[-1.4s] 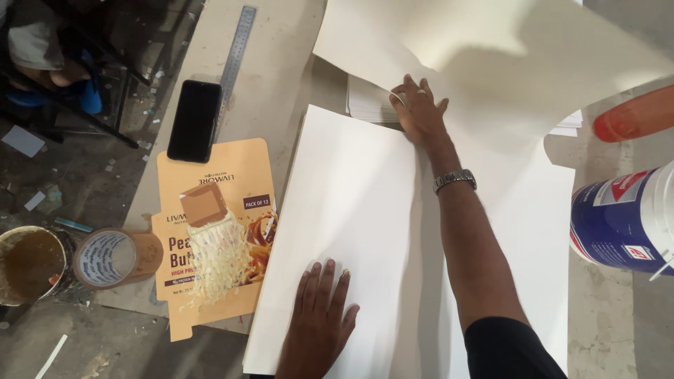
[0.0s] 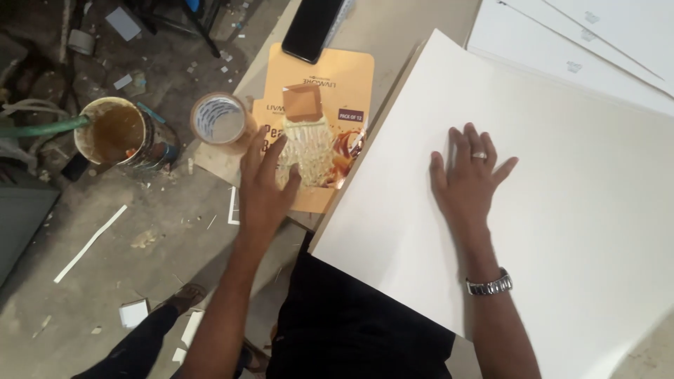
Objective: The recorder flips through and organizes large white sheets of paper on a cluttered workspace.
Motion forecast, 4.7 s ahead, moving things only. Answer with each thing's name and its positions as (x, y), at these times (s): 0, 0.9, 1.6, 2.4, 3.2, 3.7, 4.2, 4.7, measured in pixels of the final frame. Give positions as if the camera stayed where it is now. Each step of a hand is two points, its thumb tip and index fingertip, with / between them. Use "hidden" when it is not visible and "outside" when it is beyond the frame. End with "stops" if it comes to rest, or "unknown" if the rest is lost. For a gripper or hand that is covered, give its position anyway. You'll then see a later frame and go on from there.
left hand: (294, 170)/(285, 140) (282, 171)/(284, 157) (395, 78)/(404, 60) (400, 60)/(411, 51) (401, 62)/(411, 56) (364, 124)/(380, 121) (323, 218)/(333, 214) (300, 261)/(314, 263)
right hand: (436, 159)/(454, 135) (433, 161)/(461, 136) (424, 160)/(460, 131) (424, 164)/(461, 132) (425, 165)/(461, 134) (427, 163)/(461, 135) (429, 163)/(464, 138) (433, 167)/(465, 143)

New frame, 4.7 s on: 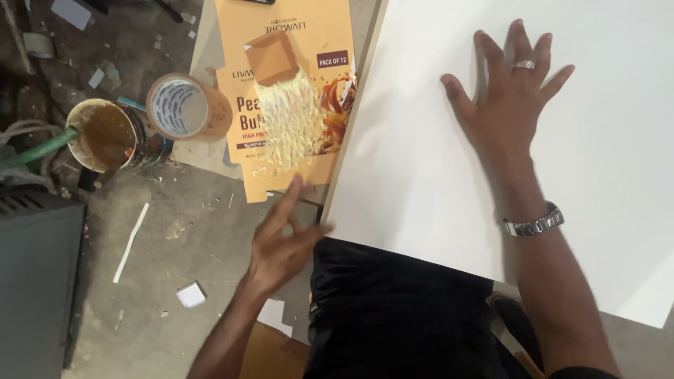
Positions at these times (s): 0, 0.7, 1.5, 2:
left hand: (316, 225)/(331, 225) (330, 84)/(364, 48) outside outside

